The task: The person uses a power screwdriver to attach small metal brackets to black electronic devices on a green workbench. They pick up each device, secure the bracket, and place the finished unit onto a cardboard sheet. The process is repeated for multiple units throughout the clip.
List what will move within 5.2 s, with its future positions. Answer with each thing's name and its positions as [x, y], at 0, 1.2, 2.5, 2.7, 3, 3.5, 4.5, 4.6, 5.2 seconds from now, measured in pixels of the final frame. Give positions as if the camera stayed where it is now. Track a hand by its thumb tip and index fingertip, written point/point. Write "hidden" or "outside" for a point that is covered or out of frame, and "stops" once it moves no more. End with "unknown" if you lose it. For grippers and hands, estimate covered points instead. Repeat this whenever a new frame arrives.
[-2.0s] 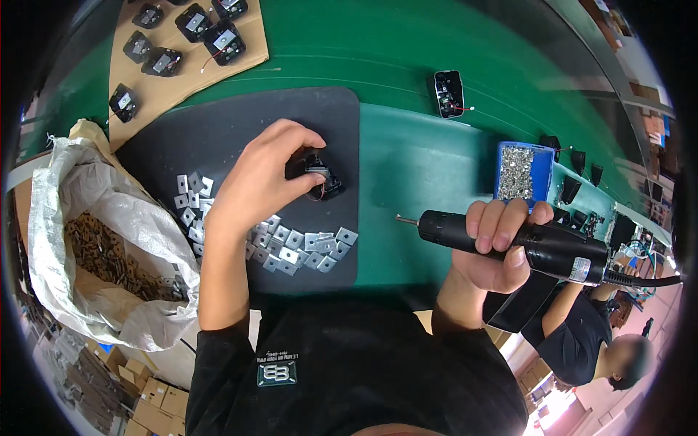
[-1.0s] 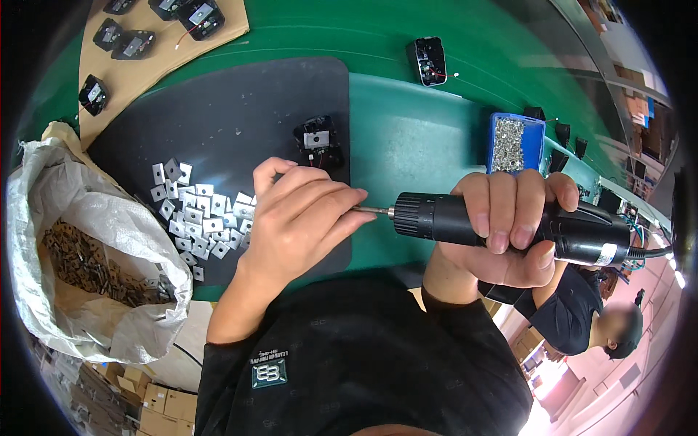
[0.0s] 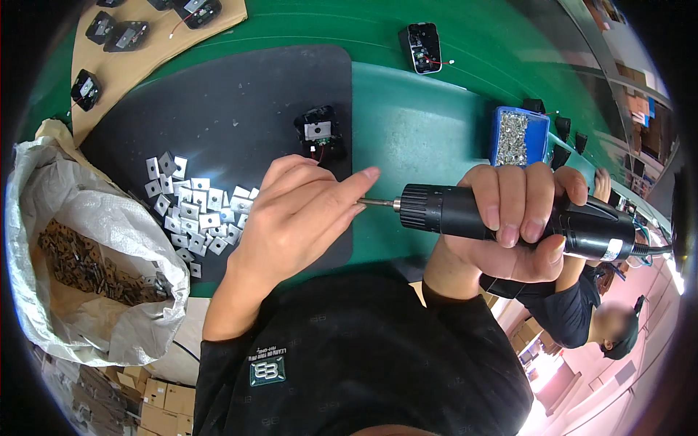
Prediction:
black power screwdriver: [515, 218] [501, 206] [449, 150] [451, 148] [451, 155] [522, 207] [517, 169] [518, 174] [504, 157]
black electronic device: [321, 134] [321, 134] [326, 143] [326, 143] [321, 142] [191, 70] [76, 38] hidden hidden
small metal bracket: [317, 131] [317, 131] [328, 133] [326, 133] [326, 130] [181, 63] hidden hidden hidden
left hand: [349, 209]/[360, 177] [348, 205]/[364, 177] [327, 174]/[330, 105] [327, 172]/[331, 104] [329, 168]/[329, 101] [206, 89]/[164, 42] [96, 23]/[76, 38] unknown
right hand: [555, 264]/[586, 196] [544, 247]/[570, 175] [460, 181]/[509, 111] [441, 168]/[492, 122] [411, 167]/[462, 122] [508, 204]/[546, 171] [507, 172]/[526, 134] [507, 174]/[528, 138] [473, 135]/[508, 121]

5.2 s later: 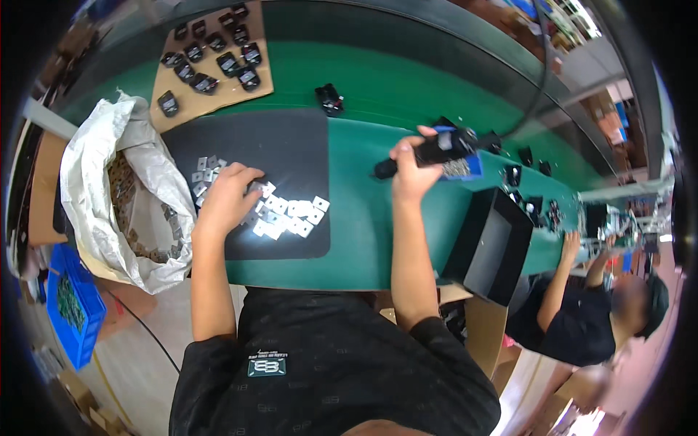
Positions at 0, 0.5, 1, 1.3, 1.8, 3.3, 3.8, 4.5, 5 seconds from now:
black power screwdriver: [428, 153] [426, 167] [436, 179] [474, 180] [497, 162] [428, 159] [419, 161] [423, 172] [414, 171]
black electronic device: [329, 99] [329, 99] [324, 104] [319, 102] [313, 117] [309, 148] stops
small metal bracket: [262, 186] [312, 120] [322, 105] [317, 101] [311, 118] [309, 152] stops
left hand: [259, 190]/[259, 175] [310, 127]/[303, 122] [320, 107]/[311, 105] [316, 101]/[305, 85] [302, 114]/[302, 105] [343, 188]/[342, 173] [327, 194]/[331, 179] [316, 192]/[324, 175] [312, 195]/[321, 175]
right hand: [401, 142]/[421, 128] [398, 155]/[422, 142] [407, 167]/[434, 155] [460, 175]/[485, 164] [489, 147]/[511, 145] [448, 168]/[469, 134] [460, 159]/[473, 127] [462, 179]/[481, 139] [446, 180]/[470, 140]

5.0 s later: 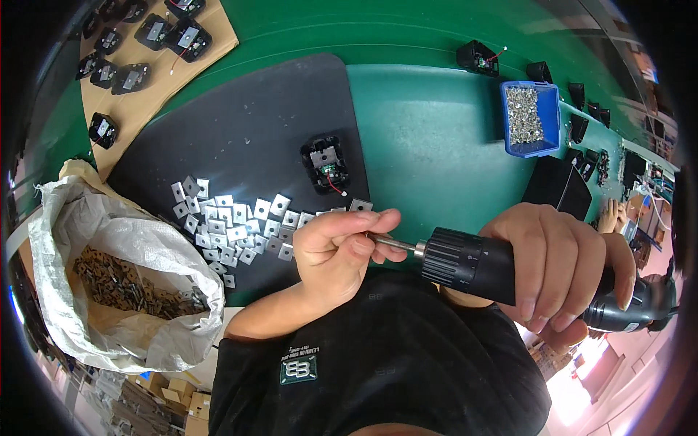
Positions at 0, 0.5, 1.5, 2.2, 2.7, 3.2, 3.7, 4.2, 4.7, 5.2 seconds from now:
black power screwdriver: [529, 277] [514, 208] [460, 167] [558, 193] [552, 169] [556, 169] [594, 182] [599, 218] [594, 196] [597, 206]
black electronic device: [326, 163] [326, 163] [328, 164] [274, 106] [168, 77] [161, 63] stops
black electronic device: [478, 58] [478, 58] [478, 58] [478, 58] [478, 58] [478, 58] [478, 58] [478, 58] [401, 66] [403, 135]
small metal bracket: [324, 157] [324, 157] [333, 155] [272, 98] [163, 74] [159, 60] stops
small metal bracket: hidden hidden hidden hidden hidden hidden [268, 195] [316, 123] [376, 52] hidden
left hand: [354, 256]/[362, 217] [334, 205]/[325, 134] [342, 193]/[343, 132] [291, 131]/[265, 72] [183, 85]/[147, 57] [190, 82]/[157, 54] [269, 200]/[254, 189] [344, 94]/[337, 78] [407, 56]/[390, 46] [336, 112]/[369, 84]
right hand: [564, 349]/[620, 300] [544, 266]/[600, 175] [400, 172]/[461, 132] [558, 182]/[582, 157] [540, 161]/[561, 132] [540, 156]/[564, 132] [593, 159]/[612, 161] [612, 213]/[630, 203] [592, 173]/[611, 167] [609, 193]/[622, 185]

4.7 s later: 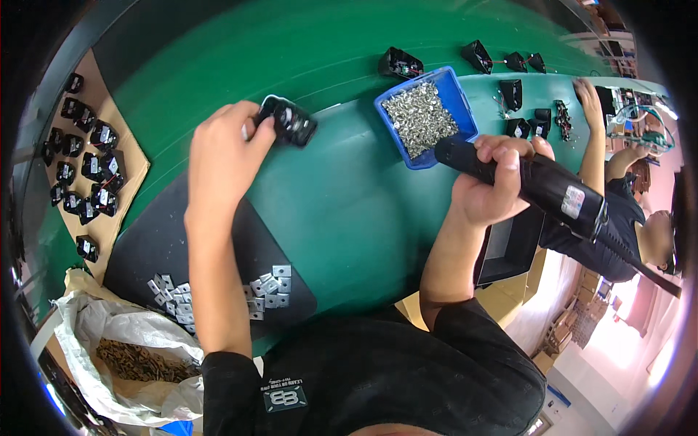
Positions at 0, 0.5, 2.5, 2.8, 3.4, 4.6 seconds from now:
black power screwdriver: [521, 180] [531, 190] [461, 246] [438, 280] [431, 289] [388, 250]
black electronic device: [288, 122] [285, 202] stops
small metal bracket: [246, 131] hidden hidden [281, 201] stops
left hand: [268, 124]/[254, 120] [224, 207]/[236, 174] [300, 233]/[292, 203] [320, 256]/[308, 239] [310, 258]/[301, 245] [309, 261]/[292, 214]
right hand: [508, 155]/[538, 133] [540, 170]/[562, 147] [513, 273]/[550, 192] [490, 323]/[522, 246] [474, 324]/[519, 240] [432, 303]/[452, 208]

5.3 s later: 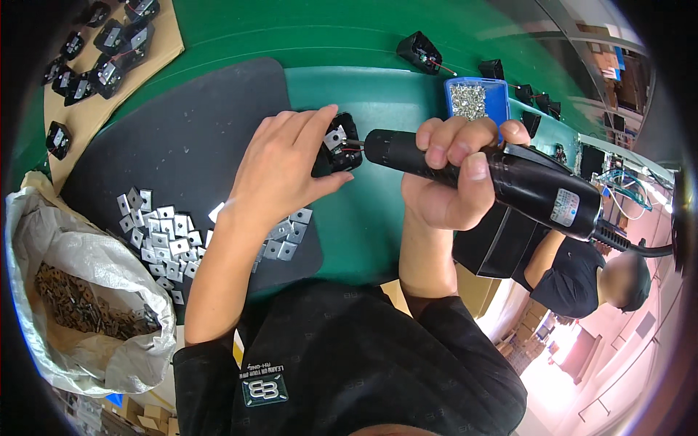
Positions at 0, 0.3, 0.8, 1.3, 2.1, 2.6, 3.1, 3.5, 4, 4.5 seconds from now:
black power screwdriver: [482, 174] [474, 172] [473, 171] [470, 177] [460, 177] [520, 189] [527, 105] [482, 62] [459, 62] [451, 61]
black electronic device: [339, 144] [339, 143] [341, 144] [341, 144] [339, 145] [340, 143] [225, 43] [118, 13] [86, 47] [83, 49]
small metal bracket: [336, 137] [338, 136] [339, 137] [339, 138] [339, 137] [337, 137] [219, 42] [112, 17] [85, 47] [83, 47]
left hand: [336, 174]/[334, 106] [340, 175]/[338, 108] [341, 173]/[340, 105] [340, 173]/[339, 105] [338, 176]/[341, 107] [338, 173]/[338, 109] [244, 68]/[209, 19] [139, 10]/[100, 11] unknown
right hand: [474, 161]/[519, 122] [463, 161]/[509, 120] [463, 158]/[509, 123] [465, 171]/[508, 122] [432, 165]/[478, 141] [530, 179]/[573, 148] [510, 77]/[531, 76] [457, 67]/[474, 59] [442, 71]/[465, 56] [435, 73]/[462, 55]

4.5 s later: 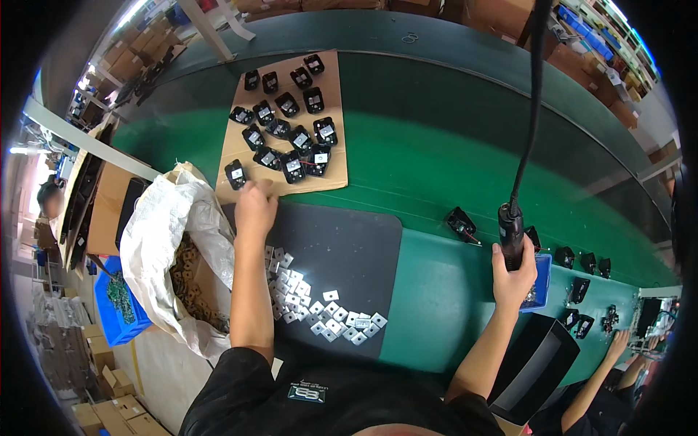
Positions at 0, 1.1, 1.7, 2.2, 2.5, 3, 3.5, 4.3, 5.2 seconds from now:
black power screwdriver: [510, 238] [514, 225] [511, 228] [509, 232] [500, 230] [544, 237] [554, 247] [534, 234] [479, 229]
black electronic device: [241, 114] [241, 114] [241, 114] [257, 127] [277, 133] [303, 134] stops
black electronic device: [292, 167] [292, 167] [292, 167] [348, 155] [385, 136] [394, 122] [404, 107] hidden hidden
black electronic device: [278, 129] [278, 129] [278, 129] [310, 125] [336, 117] [361, 104] [353, 108] hidden hidden
black electronic device: [460, 223] [460, 223] [460, 223] [460, 223] [460, 223] [460, 223] [428, 229] [515, 235] [478, 311]
black electronic device: [531, 238] [531, 238] [531, 238] [531, 238] [531, 238] [531, 238] [531, 238] [534, 247] [501, 330]
cardboard sheet: [286, 122] [286, 123] [285, 124] [308, 123] [324, 126] [334, 115] [335, 121] stops
small metal bracket: [292, 165] [292, 165] [292, 165] [349, 152] [382, 133] hidden hidden hidden hidden
small metal bracket: [278, 128] [278, 128] [278, 128] [312, 123] [335, 114] hidden hidden hidden hidden
left hand: [270, 194]/[270, 183] [286, 191]/[285, 189] [289, 190]/[288, 189] [339, 181]/[338, 181] [385, 160]/[381, 159] [420, 123]/[418, 124] [439, 248]/[451, 220] [487, 239]/[509, 219] [444, 302]/[475, 295]
right hand: [497, 247]/[520, 233] [503, 242]/[521, 223] [501, 244]/[523, 226] [497, 245]/[520, 227] [490, 247]/[516, 229] [523, 243]/[549, 236] [546, 251]/[558, 243] [530, 249]/[554, 240] [493, 257]/[514, 235]

